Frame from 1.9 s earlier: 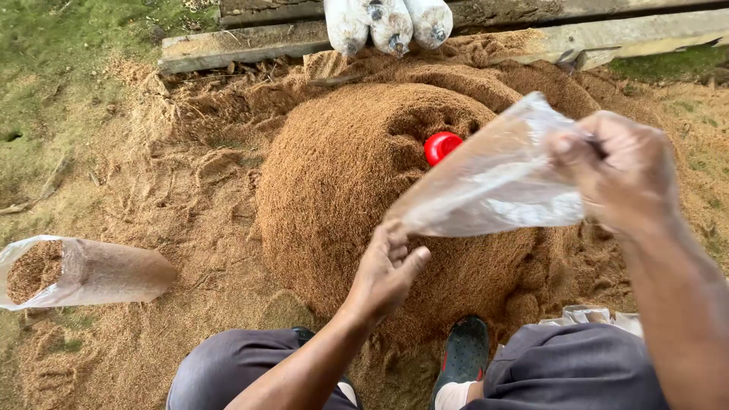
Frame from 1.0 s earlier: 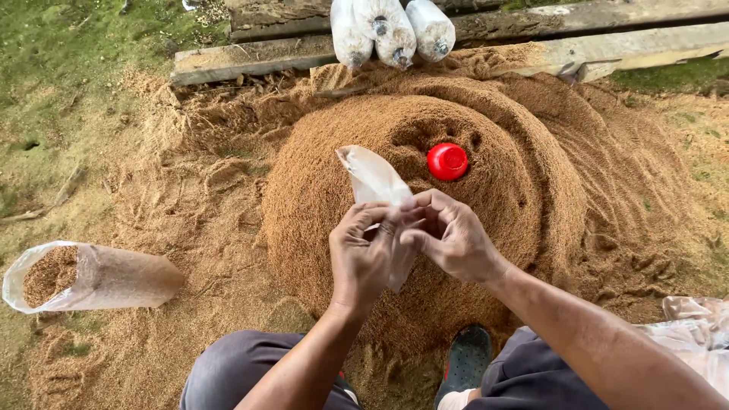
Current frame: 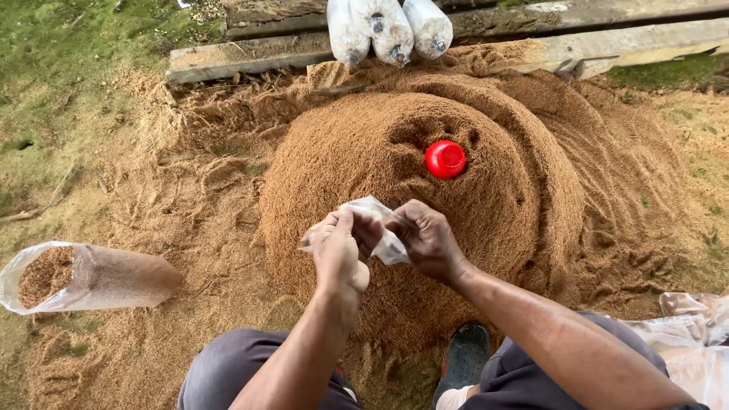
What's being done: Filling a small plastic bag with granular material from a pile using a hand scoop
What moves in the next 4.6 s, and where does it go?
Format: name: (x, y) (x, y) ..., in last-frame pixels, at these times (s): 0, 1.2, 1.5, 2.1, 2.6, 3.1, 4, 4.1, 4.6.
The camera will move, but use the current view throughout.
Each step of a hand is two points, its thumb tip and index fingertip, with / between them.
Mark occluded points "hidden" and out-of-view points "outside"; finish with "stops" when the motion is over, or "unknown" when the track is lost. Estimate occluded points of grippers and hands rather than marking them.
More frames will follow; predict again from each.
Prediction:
small clear plastic bag: (370, 222) (378, 194) (367, 205) (385, 209) (387, 208) (386, 208) (382, 188) (387, 188) (392, 188)
red plastic funnel-shaped scoop: (444, 158) (444, 158) (444, 158) (444, 158) (444, 158) (444, 158) (484, 168) (465, 179) (459, 177)
left hand: (340, 208)/(351, 213) (370, 209)/(366, 211) (339, 204)/(343, 208) (385, 207)/(353, 194) (359, 216)/(383, 204) (358, 214)/(374, 188) (356, 194)/(353, 168) (360, 195)/(356, 169) (365, 196)/(360, 167)
right hand: (386, 221)/(390, 228) (393, 191)/(405, 199) (382, 203)/(379, 215) (403, 193)/(407, 186) (396, 191)/(406, 162) (392, 234)/(389, 196) (495, 150)/(500, 143) (475, 165)/(482, 163) (454, 185)/(464, 168)

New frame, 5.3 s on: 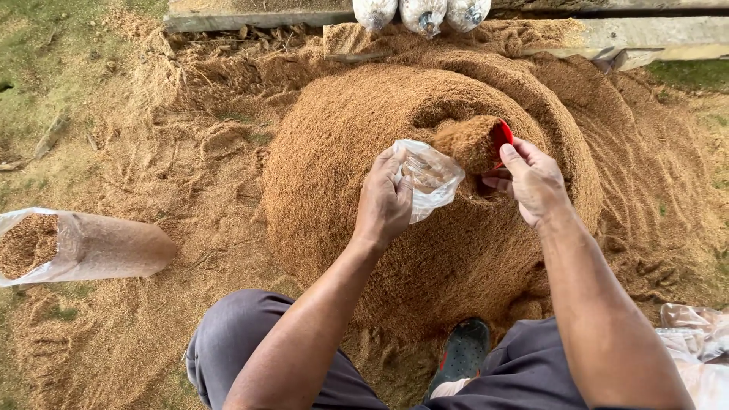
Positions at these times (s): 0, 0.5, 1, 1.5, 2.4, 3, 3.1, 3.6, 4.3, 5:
small clear plastic bag: (426, 179) (420, 194) (420, 179) (422, 179) (409, 197) (419, 179) (419, 177) (417, 178) (413, 183) (439, 156)
red plastic funnel-shaped scoop: (500, 143) (448, 155) (500, 118) (489, 149) (419, 160) (483, 160) (483, 159) (474, 139) (477, 137) hidden
left hand: (404, 175)/(403, 147) (402, 175)/(407, 139) (393, 173)/(405, 151) (396, 180)/(404, 147) (387, 174)/(394, 144) (391, 176)/(397, 143) (389, 175)/(393, 142) (390, 173)/(398, 145) (388, 180)/(398, 144) (392, 174)/(411, 142)
right hand: (505, 145)/(500, 137) (445, 167)/(461, 138) (493, 130)/(514, 106) (490, 155)/(495, 145) (422, 183)/(430, 155) (479, 169)/(490, 154) (474, 174)/(487, 159) (480, 144)/(490, 131) (476, 152)/(490, 134) (485, 133)/(485, 132)

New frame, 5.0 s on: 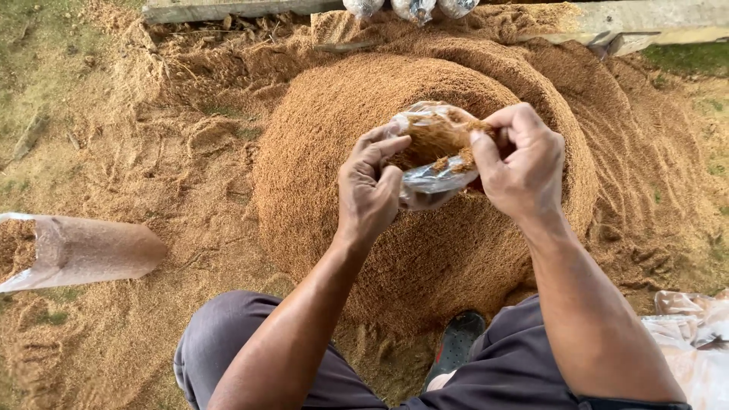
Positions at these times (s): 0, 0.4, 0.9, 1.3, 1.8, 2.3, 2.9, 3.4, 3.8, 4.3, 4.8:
small clear plastic bag: (435, 154) (422, 161) (433, 152) (416, 171) (426, 167) (426, 168) (423, 172) (427, 174) (420, 168) (403, 157) (404, 165)
left hand: (387, 172)/(406, 139) (387, 178)/(402, 137) (365, 167)/(372, 167) (370, 171)/(385, 181) (373, 167)/(392, 175) (380, 164)/(396, 175) (373, 165)/(395, 180) (382, 174)/(395, 196) (421, 169)/(392, 150) (369, 151)/(372, 143) (370, 149)/(379, 154)
right hand: (482, 129)/(483, 128) (437, 145)/(445, 118) (413, 175)/(425, 167) (395, 205)/(397, 204) (397, 198)/(413, 197) (423, 209)/(441, 196) (415, 217)/(441, 199) (423, 194)/(431, 207) (404, 187)/(420, 182) (402, 171)/(396, 163) (413, 180)/(421, 180)

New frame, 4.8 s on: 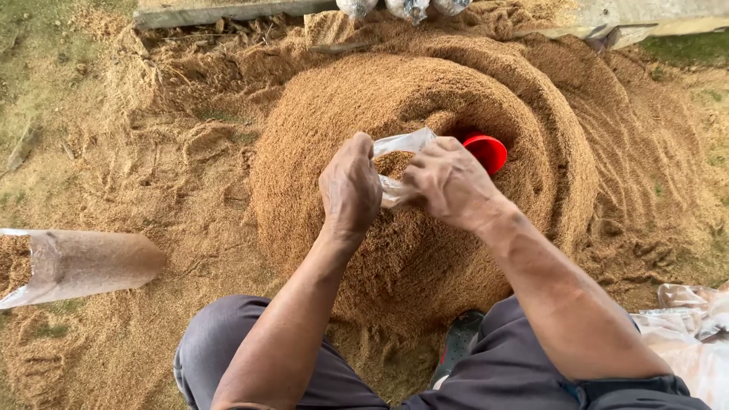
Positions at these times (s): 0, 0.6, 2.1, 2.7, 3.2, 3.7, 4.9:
small clear plastic bag: (396, 166) (408, 177) (412, 160) (415, 157) (412, 168) (404, 158) (404, 162)
red plastic funnel-shaped scoop: (486, 154) (486, 154) (527, 157) (499, 136) (455, 115) (476, 90) (470, 127)
left hand: (361, 152)/(370, 157) (380, 163)/(378, 167) (386, 160)/(395, 143) (391, 153)/(395, 131) (389, 152)/(389, 121) (408, 162)/(398, 163) (374, 160)/(392, 138)
right hand: (406, 181)/(414, 180) (423, 137)/(428, 144) (542, 164)/(543, 158) (494, 147)/(492, 137) (443, 137)/(468, 98) (471, 111)/(494, 71) (394, 212)/(398, 184)

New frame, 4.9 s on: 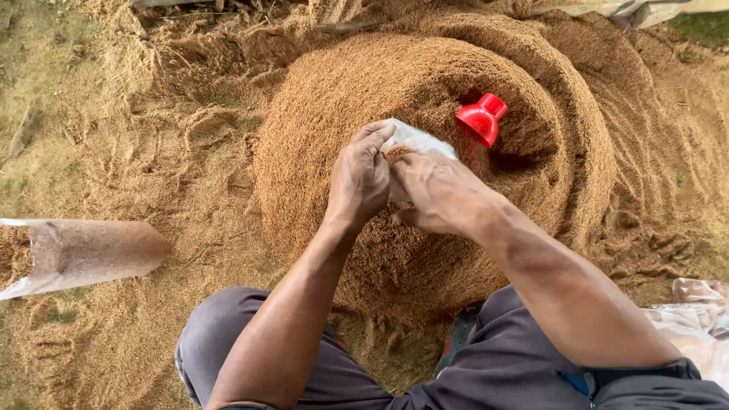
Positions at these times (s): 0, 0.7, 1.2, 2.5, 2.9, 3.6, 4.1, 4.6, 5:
red plastic funnel-shaped scoop: (482, 118) (482, 118) (482, 118) (490, 114) (523, 113) (508, 134) (483, 98) (477, 87) (481, 117)
left hand: (376, 151)/(396, 128) (387, 149)/(405, 124) (389, 154)/(396, 128) (385, 159)/(395, 140) (387, 161)/(396, 137) (393, 151)/(388, 117) (394, 148)/(389, 114) (377, 152)/(381, 122) (376, 160)/(397, 137)
right hand: (397, 205)/(401, 176) (411, 176)/(413, 186) (420, 178)/(407, 147) (491, 123)/(502, 100) (511, 129)/(528, 102) (503, 137)/(504, 129) (473, 111)/(492, 83) (473, 109)/(496, 76) (457, 172)/(463, 117)

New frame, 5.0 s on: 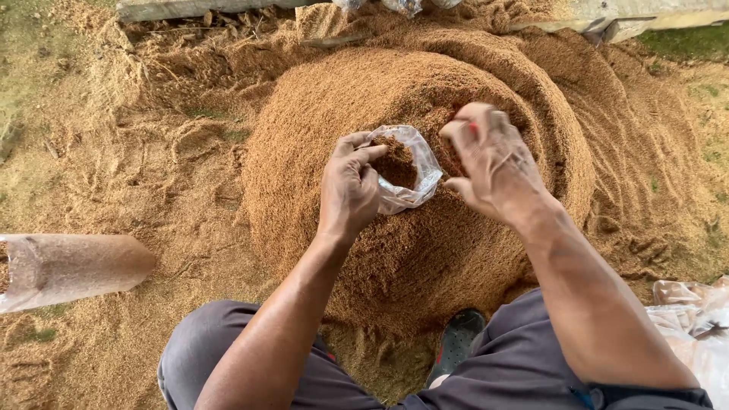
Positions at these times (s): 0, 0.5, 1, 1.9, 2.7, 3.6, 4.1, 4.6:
red plastic funnel-shaped scoop: (468, 128) (506, 145) (506, 145) (506, 145) (506, 145) (486, 157) (487, 152) (509, 191)
left hand: (366, 171)/(386, 148) (369, 163)/(367, 154) (361, 147)/(379, 150) (370, 173)/(355, 170) (393, 161)/(363, 150) (370, 170)/(348, 162) (373, 164)/(353, 166) (372, 166)/(368, 174)
right hand: (446, 181)/(450, 127) (430, 171)/(426, 169) (383, 187)/(393, 203) (400, 205)/(411, 180) (387, 194)/(387, 176) (506, 151)/(506, 145) (488, 158)/(497, 133) (501, 185)/(516, 185)

